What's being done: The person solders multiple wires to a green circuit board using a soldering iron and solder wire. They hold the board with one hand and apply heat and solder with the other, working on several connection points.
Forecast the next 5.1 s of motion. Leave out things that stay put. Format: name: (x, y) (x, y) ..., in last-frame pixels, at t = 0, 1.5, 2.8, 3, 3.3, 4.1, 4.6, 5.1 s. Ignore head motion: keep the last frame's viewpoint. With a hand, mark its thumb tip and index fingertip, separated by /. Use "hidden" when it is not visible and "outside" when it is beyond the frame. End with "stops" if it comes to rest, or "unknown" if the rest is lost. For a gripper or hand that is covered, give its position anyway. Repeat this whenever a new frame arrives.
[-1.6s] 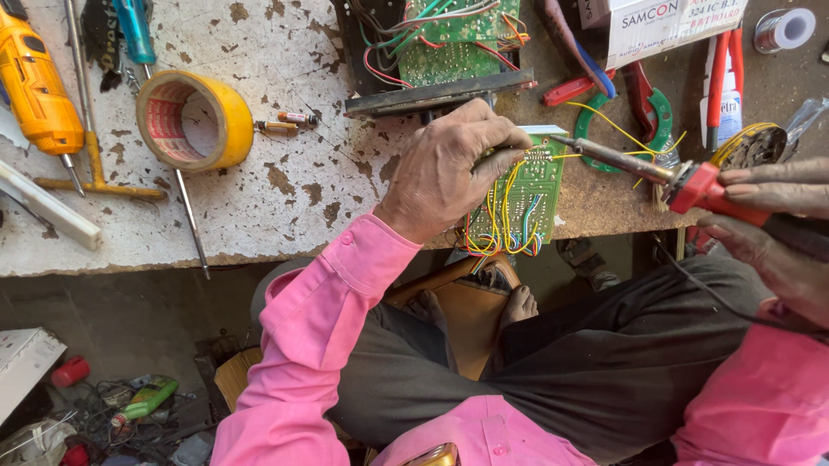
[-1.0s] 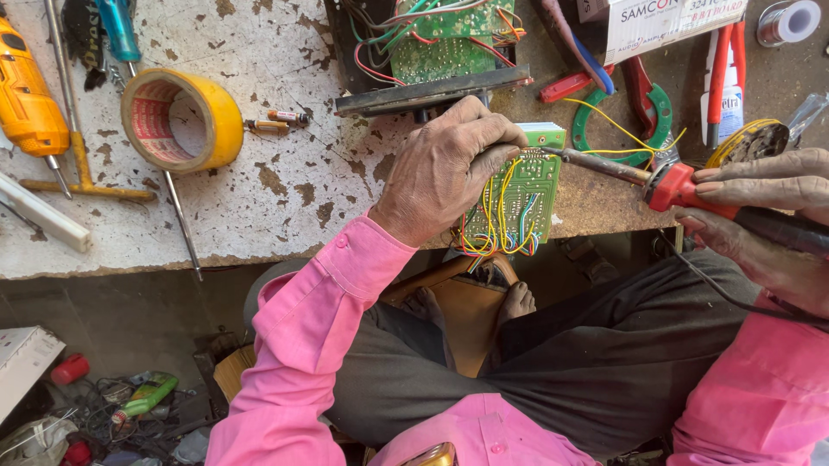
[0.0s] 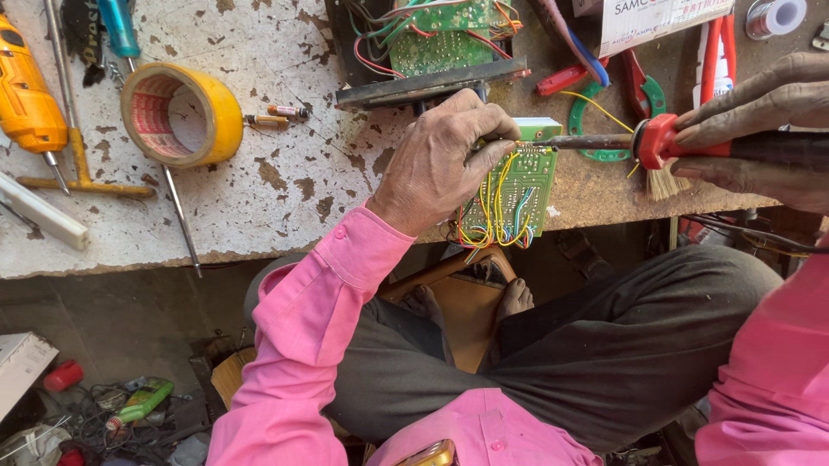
red and black soldering iron: (658, 141) (648, 135) (663, 233) (637, 240) (627, 232) (628, 222) (693, 203) (739, 152)
solder wire: hidden hidden (511, 164) (512, 166) (510, 166) (512, 162) (499, 151) hidden
left hand: (508, 147)/(512, 134) (502, 156)/(506, 135) (504, 174)/(504, 122) (499, 175)/(501, 129) (498, 175)/(499, 134) (491, 172)/(494, 131) (478, 153)/(481, 110) unknown
right hand: (693, 176)/(681, 140) (698, 168)/(673, 125) (676, 265)/(687, 241) (654, 263)/(667, 238) (643, 256)/(661, 230) (637, 240)/(656, 219) (724, 211)/(727, 196) (759, 203)/(743, 154)

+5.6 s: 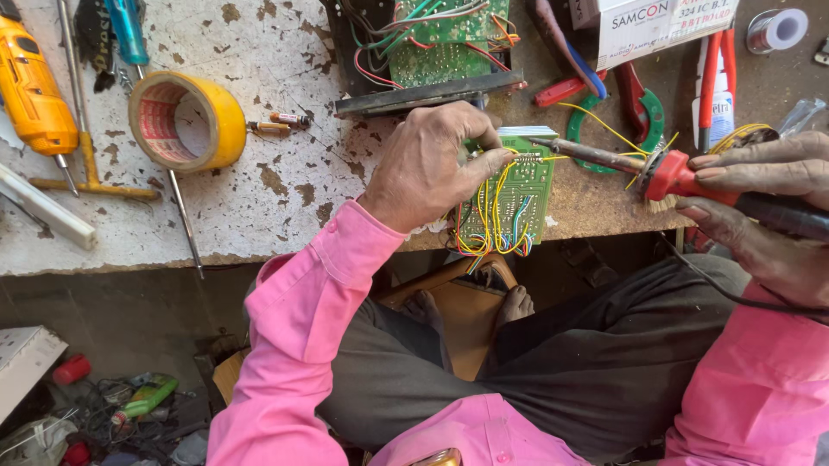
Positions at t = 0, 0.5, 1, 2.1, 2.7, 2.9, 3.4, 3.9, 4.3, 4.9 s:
red and black soldering iron: (667, 176) (655, 183) (650, 185) (649, 158) (654, 153) (649, 155) (645, 156) (642, 151) (605, 151) (685, 121)
left hand: (495, 156)/(481, 145) (506, 157)/(493, 150) (506, 159)/(495, 151) (513, 157)/(496, 145) (506, 155)/(496, 146) (505, 156)/(494, 146) (502, 154)/(497, 136) (497, 158)/(491, 143) (472, 157)/(470, 140) (483, 144)/(460, 119)
right hand: (685, 201)/(674, 167) (677, 222)/(693, 186) (676, 216)/(682, 187) (684, 212)/(669, 205) (683, 194)/(661, 162) (683, 195)/(665, 162) (688, 194)/(676, 160) (682, 188)/(665, 147) (628, 187)/(616, 149) (677, 137)/(652, 113)

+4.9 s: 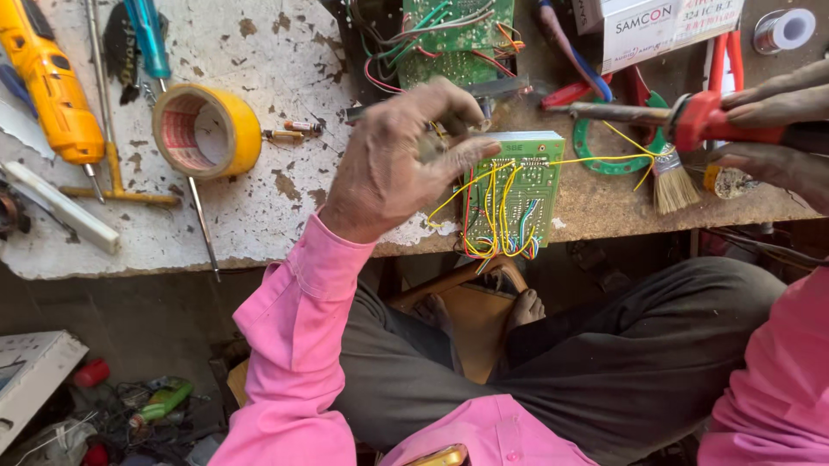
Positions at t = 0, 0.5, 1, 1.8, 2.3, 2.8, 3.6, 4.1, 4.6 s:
red and black soldering iron: (696, 122) (681, 160) (666, 172) (655, 171) (663, 164) (696, 122) (657, 161) (646, 172) (649, 168)
left hand: (490, 148)/(468, 124) (501, 172)/(507, 150) (508, 177)/(509, 161) (509, 177)/(507, 162) (501, 157)/(499, 149) outside (499, 153)/(505, 144) (498, 155)/(502, 149) (496, 162)/(497, 148)
right hand: (687, 137)/(662, 114) (702, 178)/(685, 135) (689, 182)/(654, 149) (688, 208)/(674, 189) (700, 213)/(691, 192) (729, 167)/(756, 137) (659, 197)/(633, 162) (685, 209)/(657, 164) (679, 198)/(668, 164)

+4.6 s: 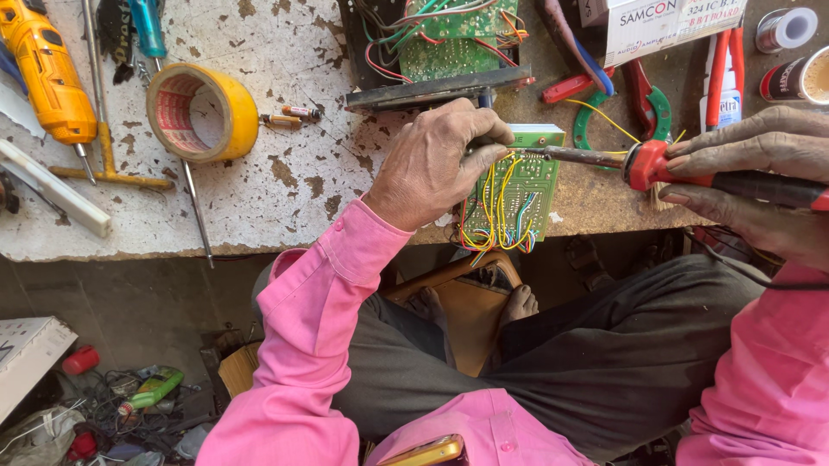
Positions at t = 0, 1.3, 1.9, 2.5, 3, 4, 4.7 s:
red and black soldering iron: (646, 166) (706, 116) (659, 167) (642, 169) (638, 169) (650, 229) (629, 223)
left hand: (495, 156)/(496, 142) (373, 51)/(382, 32) (487, 150)/(492, 139) (497, 148)/(501, 140) (502, 155)/(501, 137) (504, 171)/(508, 119) (505, 166)/(506, 131)
right hand: (676, 196)/(665, 162) (710, 144)/(678, 130) (669, 219)/(632, 168) (662, 195)/(647, 157) (689, 208)/(677, 176) (664, 266)/(675, 254) (639, 249)/(656, 225)

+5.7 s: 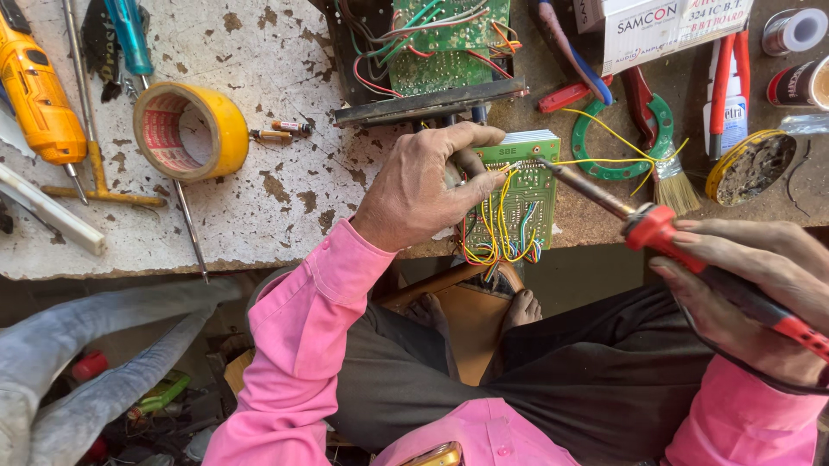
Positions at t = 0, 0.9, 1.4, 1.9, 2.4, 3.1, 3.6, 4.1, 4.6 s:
red and black soldering iron: (650, 229) (631, 232) (620, 237) (624, 228) (613, 235) (659, 236) (651, 242) (641, 238) (640, 236)
left hand: (501, 178)/(501, 136) (502, 180)/(505, 136) (504, 178)/(509, 138) (503, 175)/(509, 138) (499, 173)/(509, 138) (508, 187)/(512, 132) (512, 193)/(514, 135) (512, 186)/(510, 134) (513, 182)/(514, 134)
right hand: (665, 249)/(682, 230) (655, 254)/(666, 237) (630, 276)/(647, 240) (629, 264)/(651, 232) (622, 260)/(646, 234) (676, 261)/(692, 249) (664, 268)/(682, 253) (662, 266)/(678, 248) (640, 247)/(652, 224)

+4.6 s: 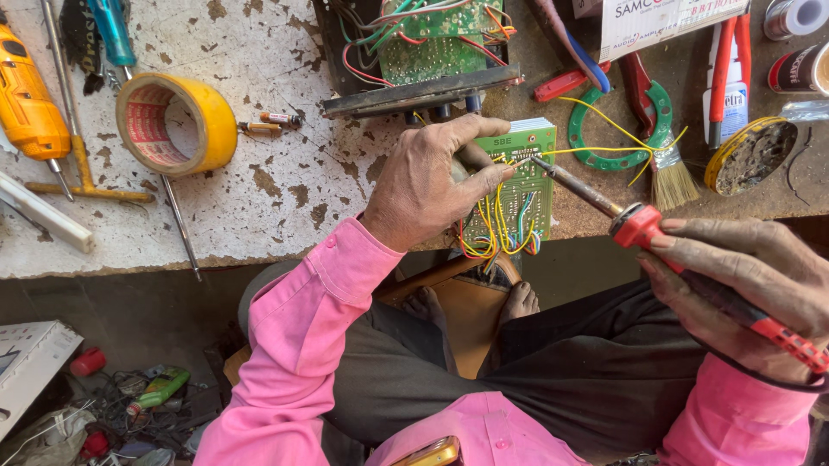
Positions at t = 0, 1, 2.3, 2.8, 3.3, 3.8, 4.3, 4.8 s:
red and black soldering iron: (637, 227) (642, 219) (644, 222) (638, 225) (640, 222) (651, 209) (702, 201) (713, 198)
solder wire: (519, 162) (522, 167) (523, 165) (523, 163) (522, 162) (520, 160) (466, 159) hidden
left hand: (509, 173)/(510, 124) (510, 182)/(508, 122) (512, 176)/(511, 121) (510, 176)/(509, 125) (510, 172)/(509, 121) (495, 167)/(496, 119) (428, 140)/(419, 124) unknown
right hand: (637, 238)/(650, 215) (650, 241)/(670, 228) (649, 244)/(675, 225) (654, 252)/(658, 245) (661, 247)/(662, 233) (654, 235)/(688, 214) (729, 241)/(736, 218) (726, 236)/(760, 216)

